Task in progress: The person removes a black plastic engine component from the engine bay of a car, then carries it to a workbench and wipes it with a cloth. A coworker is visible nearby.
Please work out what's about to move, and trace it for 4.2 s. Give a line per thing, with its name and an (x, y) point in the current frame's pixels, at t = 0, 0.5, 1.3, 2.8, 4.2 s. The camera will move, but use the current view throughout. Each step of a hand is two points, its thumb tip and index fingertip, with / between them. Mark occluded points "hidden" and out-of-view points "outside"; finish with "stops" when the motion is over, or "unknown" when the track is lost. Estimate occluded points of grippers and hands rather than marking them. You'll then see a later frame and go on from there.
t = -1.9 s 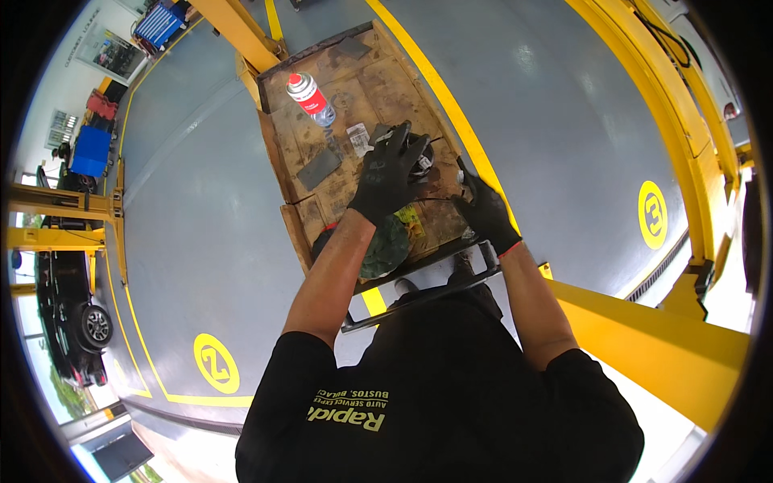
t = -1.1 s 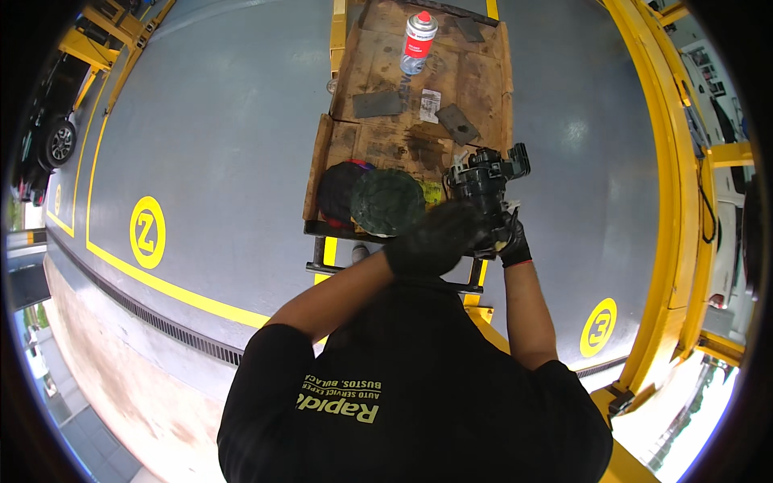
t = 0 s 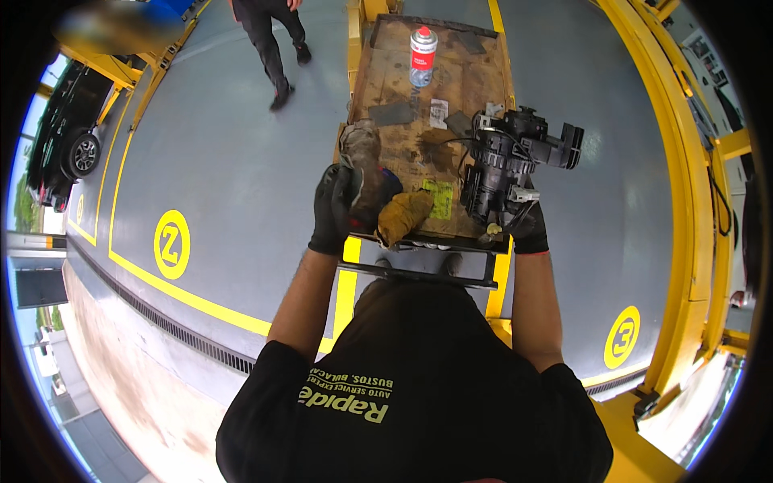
black plastic engine component: (505, 163) (485, 129) (542, 142) (535, 159) (483, 103)
dark green cloth: (361, 163) (434, 123) (499, 111) (485, 144) (422, 131)
left hand: (350, 182)/(354, 171) (441, 145)/(423, 105) (479, 134)/(479, 88) (450, 162)/(466, 137) (439, 152)/(427, 124)
right hand: (519, 164)/(480, 154) (493, 178)/(473, 142) (497, 176)/(497, 139) (506, 192)/(492, 148) (483, 133)/(478, 104)

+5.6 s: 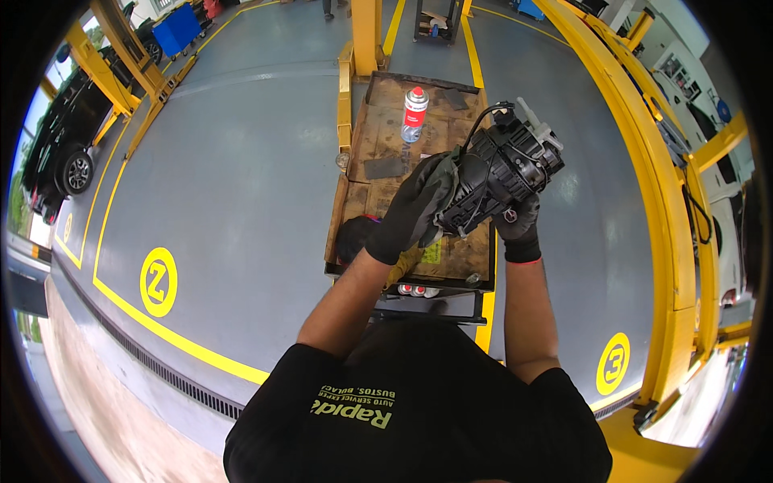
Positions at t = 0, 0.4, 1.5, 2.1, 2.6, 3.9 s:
black plastic engine component: (505, 167) (502, 152) (515, 158) (504, 149) (503, 167) (516, 174)
dark green cloth: (447, 187) (452, 192) (437, 139) (474, 150) (475, 168) (473, 201)
left hand: (442, 180)/(445, 154) (458, 204)/(434, 168) (469, 192)/(471, 156) (492, 207)/(509, 195) (484, 183)/(495, 158) (483, 247)/(489, 241)
right hand: (520, 192)/(504, 158) (505, 195)/(502, 158) (503, 193)/(506, 156) (492, 195)/(490, 160) (503, 195)/(483, 172) (517, 220)/(494, 188)

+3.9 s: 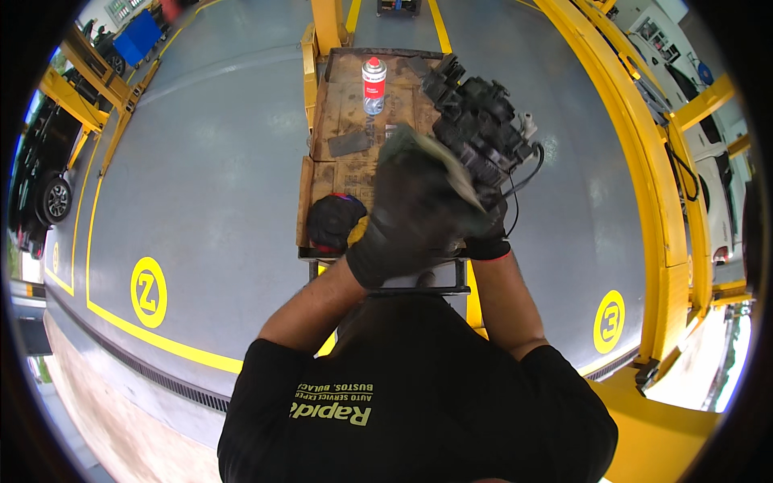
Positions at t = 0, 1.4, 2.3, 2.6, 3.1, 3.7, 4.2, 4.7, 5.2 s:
black plastic engine component: (481, 130) (465, 126) (432, 168) (440, 157) (406, 139) (473, 112) (474, 115) (466, 135) (461, 145)
dark green cloth: (432, 163) (394, 155) (365, 192) (404, 181) (408, 166) (415, 141) (436, 140) (415, 74) (385, 56)
left hand: (449, 211)/(454, 204) (423, 167)/(416, 148) (372, 189)/(370, 167) (405, 186)/(404, 159) (421, 197)/(398, 141) (428, 181)/(414, 131) (441, 150)/(428, 105) (438, 120)/(418, 47) (416, 99)/(392, 39)
right hand: (486, 180)/(458, 148) (456, 159)/(441, 144) (441, 194)/(439, 163) (437, 205)/(427, 173) (425, 181)/(423, 133) (434, 162)/(451, 124) (458, 174)/(459, 145) (443, 184)/(432, 171) (446, 176)/(437, 148)

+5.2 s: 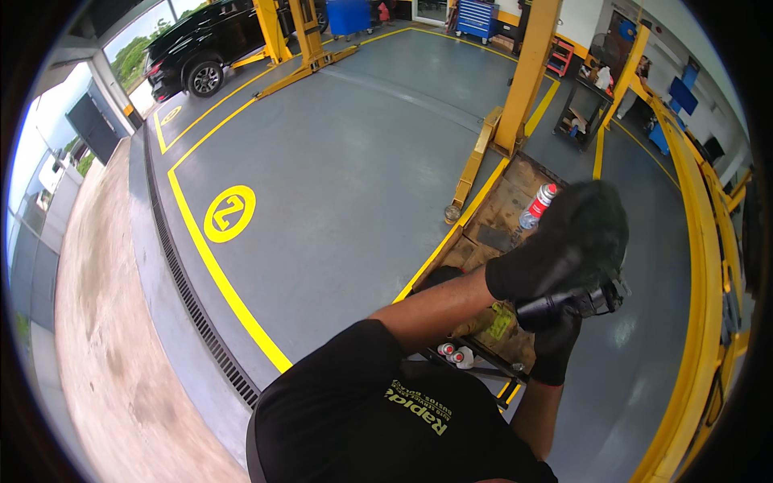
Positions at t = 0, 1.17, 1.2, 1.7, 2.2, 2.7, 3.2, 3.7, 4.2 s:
black plastic engine component: (582, 296) (564, 286) (565, 293) (575, 286) (593, 277) (600, 269) (619, 259) (619, 269) (603, 274)
dark green cloth: (594, 217) (563, 205) (592, 225) (581, 220) (589, 238) (575, 222) (615, 285) (611, 293) (586, 256)
left hand: (593, 255)/(604, 210) (574, 195)/(582, 182) (583, 207)/(590, 189) (584, 202)/(594, 193) (586, 255)/(586, 219) (577, 224)/(572, 199) (606, 307)/(619, 277) (607, 301)/(617, 280) (594, 287)/(602, 239)
right hand: (561, 312)/(565, 288) (551, 305)/(560, 286) (551, 310)/(560, 289) (554, 308)/(571, 282) (549, 290)/(577, 272) (560, 288)/(587, 272) (585, 290)/(618, 283) (587, 285)/(628, 297) (565, 291)/(614, 295)

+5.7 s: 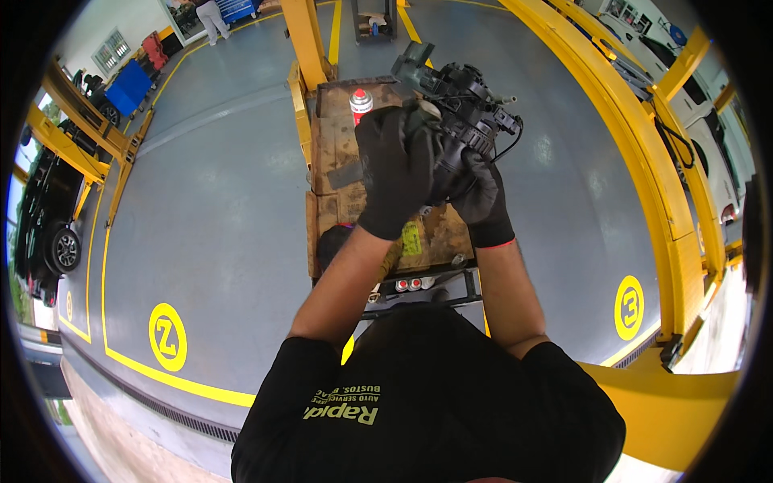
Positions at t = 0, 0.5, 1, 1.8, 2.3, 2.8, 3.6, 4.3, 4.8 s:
black plastic engine component: (461, 123) (463, 126) (470, 120) (421, 190) (420, 198) (432, 192) (420, 189) (415, 190) (420, 201)
dark green cloth: (422, 124) (419, 134) (436, 158) (395, 223) (420, 213) (420, 194) (403, 202) (394, 135) (407, 156)
left hand: (421, 135)/(415, 110) (419, 143)/(421, 119) (429, 160)/(426, 138) (376, 203)/(388, 200) (422, 215)/(424, 199) (443, 213)/(441, 192) (405, 206)/(400, 201) (377, 119)/(394, 117) (397, 138)/(409, 142)
right hand: (467, 157)/(460, 130) (491, 160)/(468, 132) (474, 156)/(459, 128) (413, 220)/(442, 183) (420, 226)/(431, 199) (468, 189)/(463, 179) (432, 192)/(428, 178) (420, 197)/(424, 168) (413, 190)/(415, 170)

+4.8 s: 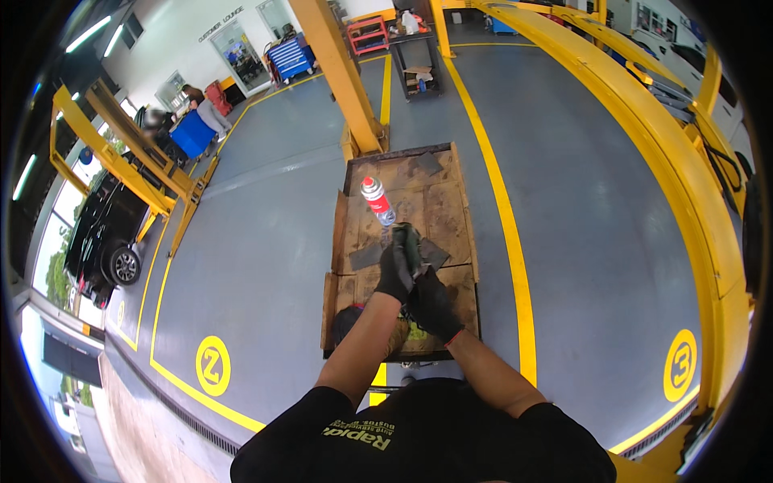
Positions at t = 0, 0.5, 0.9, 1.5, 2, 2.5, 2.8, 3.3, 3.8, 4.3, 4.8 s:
black plastic engine component: (413, 296) (420, 297) (419, 298) (417, 288) (425, 291) (439, 290) (430, 285) (406, 258) (383, 207) (364, 198) (354, 199)
dark green cloth: (408, 248) (426, 259) (416, 247) (358, 249) (379, 290) (371, 295) stops
left hand: (399, 229)/(412, 233) (431, 259)/(431, 251) (415, 248)/(414, 241) (337, 240)/(358, 236) (386, 295)/(368, 274) (443, 301)/(439, 277) (441, 295)/(433, 271) (436, 284)/(395, 256) (417, 237)/(363, 205) (352, 247)/(350, 220) (335, 227)/(358, 202)
right hand: (407, 284)/(410, 265) (417, 283)/(430, 252) (404, 293)/(423, 262) (443, 266)/(450, 246) (455, 258)/(455, 240) (468, 261)/(466, 249) (451, 258)/(450, 243) (387, 261)/(402, 215) (364, 221)/(371, 173) (324, 208)/(326, 167) (326, 198)/(309, 147)

